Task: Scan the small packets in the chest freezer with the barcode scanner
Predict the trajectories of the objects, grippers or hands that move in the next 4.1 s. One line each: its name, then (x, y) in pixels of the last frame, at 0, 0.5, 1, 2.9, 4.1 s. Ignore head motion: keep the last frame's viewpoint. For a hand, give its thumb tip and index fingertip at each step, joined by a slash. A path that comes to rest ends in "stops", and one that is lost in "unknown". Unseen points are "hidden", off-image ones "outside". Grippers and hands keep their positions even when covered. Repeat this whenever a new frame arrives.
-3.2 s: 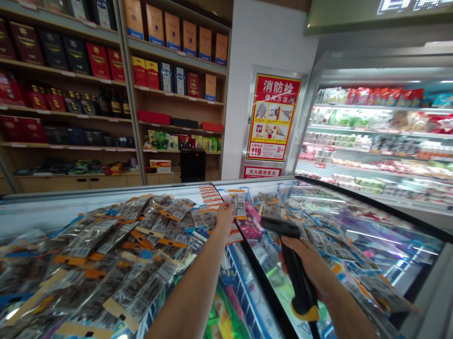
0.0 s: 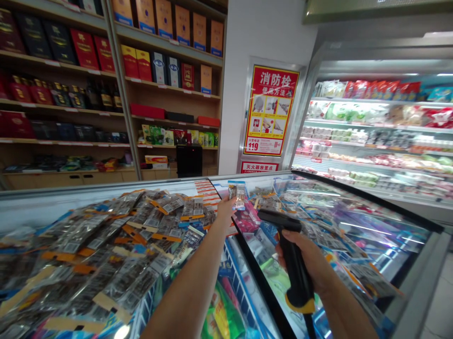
black and yellow barcode scanner: (292, 255) (298, 247) (294, 247) (313, 240) (298, 249)
small clear packet with blue ends: (237, 196) (232, 198) (195, 200) (187, 209) (187, 209)
small clear packet with orange ends: hidden hidden hidden (255, 201) (225, 196)
left hand: (238, 198)/(237, 194) (230, 197)/(230, 194) (194, 203)/(190, 193) (256, 200)/(250, 197) (219, 196)/(219, 187)
right hand: (282, 231)/(277, 240) (289, 225)/(286, 232) (286, 226)/(287, 235) (305, 222)/(302, 231) (290, 228)/(288, 236)

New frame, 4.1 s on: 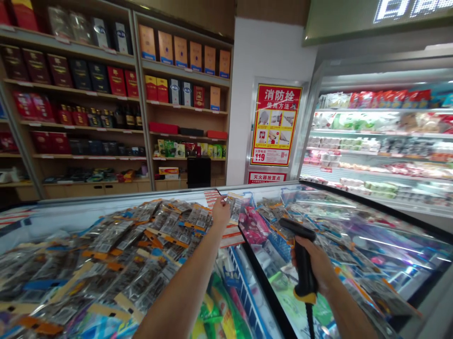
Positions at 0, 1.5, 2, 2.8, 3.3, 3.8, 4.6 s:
black and yellow barcode scanner: (303, 258) (335, 259) (301, 252) (295, 262) (295, 262) (323, 253) (326, 256)
small clear packet with orange ends: (233, 206) (211, 232) (211, 232) (211, 232) hidden hidden hidden
small clear packet with orange ends: hidden hidden (248, 206) (240, 205) (240, 205) (217, 201) (203, 220)
left hand: (227, 206)/(227, 198) (296, 233)/(283, 227) (245, 207)/(244, 205) (238, 206)/(235, 205) (237, 205)/(235, 204) (211, 202)/(209, 199) (241, 208)/(242, 198)
right hand: (294, 237)/(293, 246) (329, 239)/(326, 244) (292, 229)/(289, 237) (285, 238)/(280, 248) (285, 239)/(282, 247) (314, 232)/(313, 240) (319, 236)/(318, 243)

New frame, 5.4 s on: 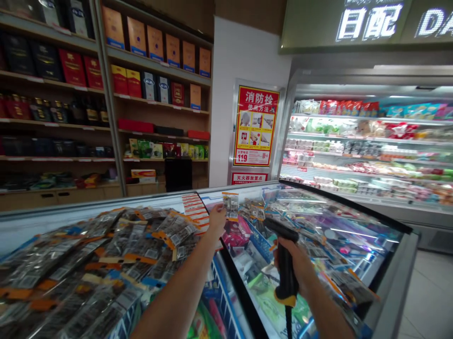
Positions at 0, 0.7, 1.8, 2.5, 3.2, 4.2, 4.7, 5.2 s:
black and yellow barcode scanner: (285, 260) (266, 275) (280, 264) (298, 255) (295, 255) (288, 265) (275, 276) (296, 260)
small clear packet with orange ends: (231, 206) (220, 210) hidden (161, 230) (161, 230) (161, 230) (161, 230) hidden
small clear packet with blue ends: hidden hidden hidden hidden hidden hidden (220, 209) (193, 205)
left hand: (224, 210)/(223, 206) (215, 214)/(212, 207) unknown
right hand: (277, 237)/(274, 246) (256, 249)/(253, 258) (272, 240)/(269, 249) (292, 235)/(291, 243) (287, 236)/(286, 247) (281, 241)/(276, 247) (264, 252)/(260, 263) (289, 238)/(286, 244)

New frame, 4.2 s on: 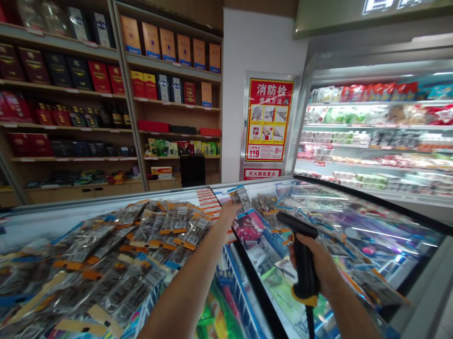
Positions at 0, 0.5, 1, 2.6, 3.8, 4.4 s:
black and yellow barcode scanner: (304, 257) (290, 266) (312, 252) (317, 252) (281, 268) (306, 254)
small clear packet with blue ends: hidden (234, 201) (208, 197) (177, 218) (177, 218) hidden
small clear packet with orange ends: hidden hidden hidden hidden (225, 204) (212, 194)
right hand: (296, 233)/(290, 239) (278, 243)/(274, 253) (304, 230)/(302, 237) (308, 231)/(308, 241) (269, 246)/(267, 256) (295, 231)/(294, 243)

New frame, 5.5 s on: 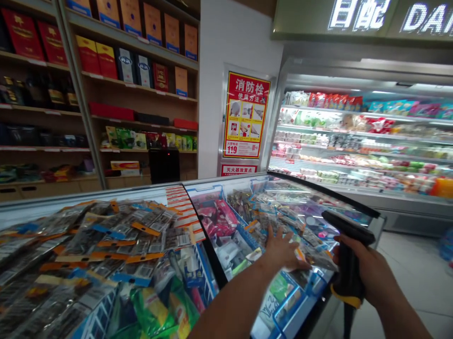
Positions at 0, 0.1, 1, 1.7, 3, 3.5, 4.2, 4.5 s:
black and yellow barcode scanner: (348, 259) (344, 259) (252, 250) (252, 263) hidden (298, 250) (307, 252) (288, 243)
small clear packet with orange ends: (299, 254) (291, 247) (208, 204) (206, 205) (176, 203) (174, 212) (170, 226) (170, 226)
left hand: (315, 272)/(304, 248) (303, 261)/(294, 242) (207, 198)/(207, 199) (204, 197)/(203, 197) (176, 201)/(173, 196) (163, 211)/(166, 214) (265, 244)/(260, 233) (232, 214)/(230, 213)
right hand: (335, 236)/(334, 244) (332, 236)/(330, 243) (242, 229)/(243, 245) (242, 241)/(240, 250) unknown

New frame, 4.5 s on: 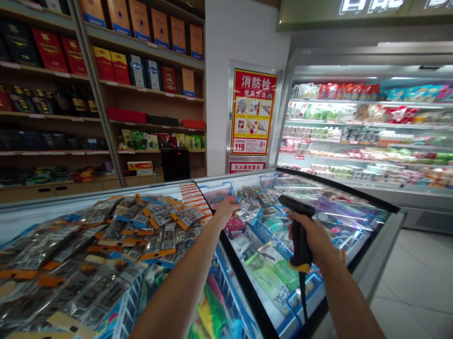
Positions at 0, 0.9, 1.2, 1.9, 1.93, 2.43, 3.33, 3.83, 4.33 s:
black and yellow barcode scanner: (299, 233) (288, 239) (282, 242) (274, 256) (274, 256) (270, 259) (266, 263) (265, 264) (265, 257)
small clear packet with blue ends: hidden hidden (230, 205) (223, 200) (223, 200) (221, 199) (220, 199) (222, 200) (225, 202)
left hand: (244, 207)/(241, 206) (235, 214)/(230, 204) (231, 201)/(227, 195) (218, 192)/(218, 190) (218, 191)/(218, 190) (216, 191)/(215, 191) (215, 190)/(213, 190) (215, 190)/(214, 191) (223, 194)/(222, 196)
right hand: (292, 214)/(289, 220) (280, 220)/(280, 228) (274, 223)/(272, 230) (264, 231)/(261, 242) (264, 231)/(261, 242) (259, 235)/(257, 245) (252, 242)/(252, 252) (251, 243)/(253, 255) (254, 234)/(253, 245)

